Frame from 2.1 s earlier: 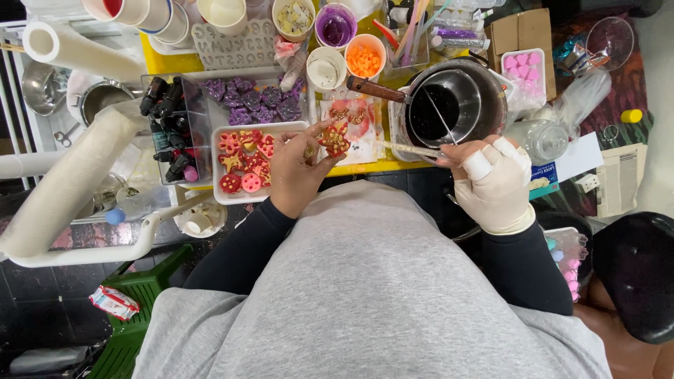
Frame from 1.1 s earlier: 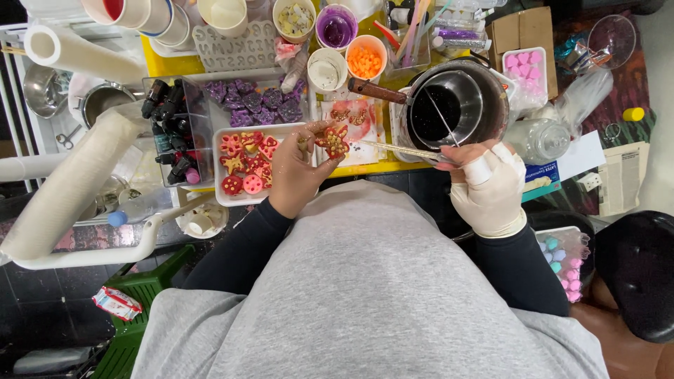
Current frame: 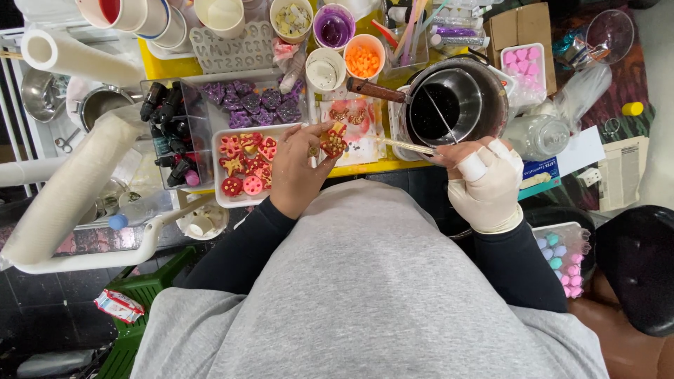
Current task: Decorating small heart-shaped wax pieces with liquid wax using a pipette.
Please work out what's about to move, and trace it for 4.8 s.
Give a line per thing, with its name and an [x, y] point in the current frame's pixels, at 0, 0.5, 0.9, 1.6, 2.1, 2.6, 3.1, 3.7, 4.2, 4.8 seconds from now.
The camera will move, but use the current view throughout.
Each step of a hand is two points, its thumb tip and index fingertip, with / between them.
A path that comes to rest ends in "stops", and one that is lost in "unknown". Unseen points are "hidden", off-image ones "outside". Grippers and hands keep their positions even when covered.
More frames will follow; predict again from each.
thin clear-handled brush: [413, 147] [398, 157] [391, 163] [417, 134] [417, 151] [402, 149] [395, 158] [395, 159] [400, 149] [384, 159]
right hand: [441, 156]/[442, 154] [431, 160]/[437, 157] [432, 168]/[431, 164] [456, 150]/[459, 139] [455, 152]/[454, 146] [437, 160]/[433, 142] [434, 162]/[429, 154] [438, 164]/[426, 155] [445, 147]/[432, 141] [418, 154]/[406, 148]

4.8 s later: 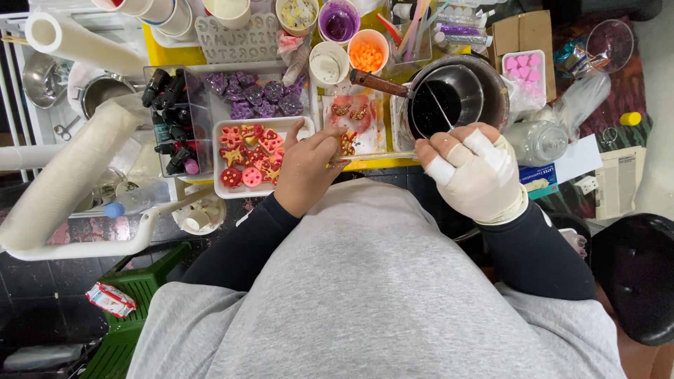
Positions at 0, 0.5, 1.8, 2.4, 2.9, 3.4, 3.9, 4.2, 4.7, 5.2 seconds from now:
thin clear-handled brush: [396, 156] [388, 155] [420, 146] [407, 155] [405, 155] [407, 153] [414, 154] [422, 145] [417, 145] [413, 152]
left hand: [344, 163]/[331, 156] [345, 164]/[333, 157] [342, 154]/[324, 149] [344, 153]/[324, 146] [346, 153]/[325, 144] [347, 152]/[325, 144] [346, 152]/[323, 144] [348, 154]/[321, 144] [349, 159]/[333, 138] [349, 155]/[323, 144]
right hand: [430, 151]/[419, 145] [420, 159]/[405, 144] [475, 151]/[458, 135] [446, 157]/[434, 149] [444, 158]/[431, 149] [451, 163]/[437, 151] [459, 165]/[445, 153] [461, 158]/[452, 143] [452, 155]/[447, 141] [444, 160]/[445, 150]

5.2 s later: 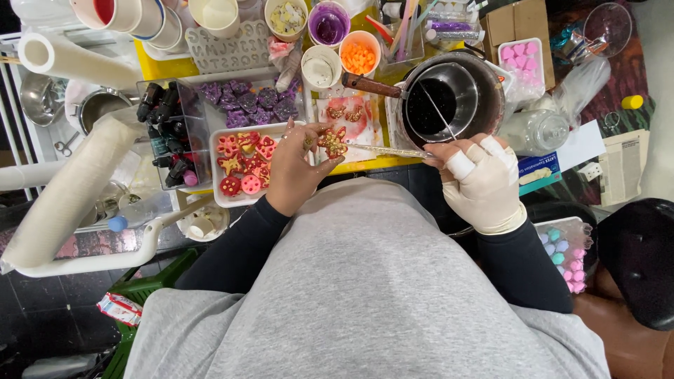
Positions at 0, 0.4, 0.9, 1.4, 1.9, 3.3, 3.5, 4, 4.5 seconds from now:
thin clear-handled brush: [400, 152] [379, 159] [341, 149] [344, 150] [347, 147] [342, 155] [340, 151] [340, 154] [352, 161]
red and gold ornament-shaped wax piece: [333, 142] [293, 145] [272, 156] [274, 155] [276, 153] [273, 155] [272, 155] [272, 154] [287, 148]
left hand: [340, 157]/[312, 148] [300, 160]/[276, 152] [283, 169]/[254, 170] [285, 168]/[257, 166] [286, 165]/[258, 165] [286, 165]/[258, 167] [286, 165]/[257, 167] [285, 164]/[257, 166] [294, 159]/[274, 152]
right hand: [432, 158]/[431, 149] [401, 172]/[398, 157] [373, 152]/[361, 143] [377, 153]/[364, 145] [381, 153]/[370, 145] [378, 159]/[363, 151] [376, 154]/[362, 145] [370, 161]/[364, 153] [381, 169]/[375, 156]

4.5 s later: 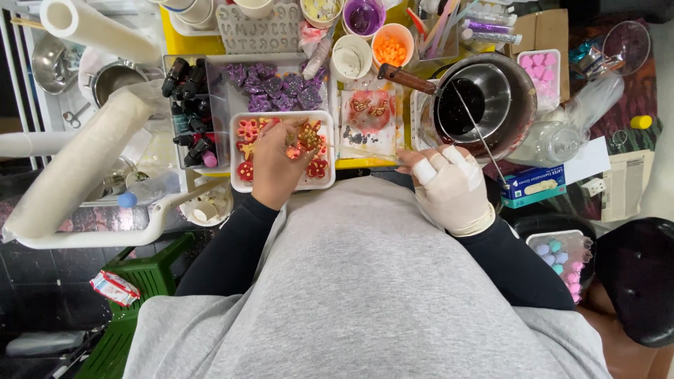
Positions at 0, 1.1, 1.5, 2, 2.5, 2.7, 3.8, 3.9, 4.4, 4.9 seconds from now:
thin clear-handled brush: [377, 156] [386, 154] [388, 152] [381, 152] [369, 154] [387, 141] [389, 149] [387, 148] [388, 145] [395, 151]
red and gold ornament-shaped wax piece: [307, 137] [315, 140] [320, 140] [316, 143] [307, 143] [308, 141] [328, 148] [328, 148] [331, 147] [335, 148]
left hand: [313, 148]/[294, 140] [323, 153]/[304, 146] [330, 153]/[312, 143] [327, 156]/[303, 150] [320, 156]/[294, 152] [317, 155]/[300, 137] [336, 161]/[313, 155] [336, 162]/[313, 154] [339, 160]/[316, 151] [342, 161]/[318, 153]
right hand: [406, 166]/[402, 152] [423, 168]/[411, 155] [422, 168]/[412, 155] [412, 166]/[404, 157] [398, 166]/[395, 155] [407, 164]/[419, 150] [412, 145]/[413, 150] [413, 150]/[411, 149] [409, 145]/[411, 150] [419, 152]/[419, 150]

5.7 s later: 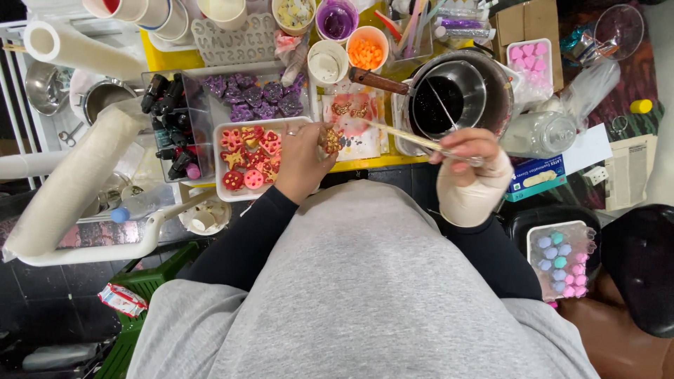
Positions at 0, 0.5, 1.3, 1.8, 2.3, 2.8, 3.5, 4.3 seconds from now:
thin clear-handled brush: [419, 140] [466, 156] [428, 147] [394, 156] [395, 162] [400, 158] [424, 127] [433, 152]
red and gold ornament-shaped wax piece: [330, 140] [349, 127] [340, 130] stops
pink and gold square wax piece: hidden hidden [298, 150] [298, 150] [297, 150] [294, 137] [335, 151] [338, 141]
left hand: [336, 152]/[328, 133] [345, 140]/[340, 121] [290, 150]/[274, 138] [281, 153]/[285, 145] [280, 150]/[286, 142] [293, 152]/[283, 133] [338, 168]/[306, 153] [337, 160]/[311, 150]
right hand: [456, 167]/[458, 152] [510, 175]/[518, 155] [469, 157]/[471, 147] [439, 161]/[442, 152] [441, 167]/[444, 156] [450, 161]/[453, 152] [474, 152]/[486, 152] [458, 161]/[456, 147]

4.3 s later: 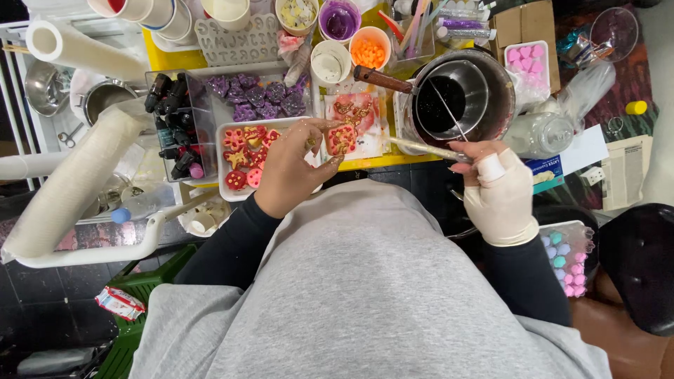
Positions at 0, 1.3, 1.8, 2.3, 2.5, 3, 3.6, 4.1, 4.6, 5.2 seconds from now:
thin clear-handled brush: [434, 151] [386, 148] [384, 146] [388, 149] [389, 142] [390, 144] [390, 143] [386, 139] [389, 143] [392, 150]
pink and gold square wax piece: [340, 139] [319, 141] stops
left hand: [338, 158]/[313, 148] [319, 157]/[304, 147] [321, 157]/[306, 145] stops
right hand: [459, 159]/[457, 145] [425, 152]/[417, 147] [427, 149]/[418, 145] [429, 154]/[418, 146] [423, 151]/[417, 140] [430, 152]/[419, 143] [424, 150]/[417, 141] [422, 153]/[416, 139] [430, 156]/[417, 142] [425, 157]/[420, 149]

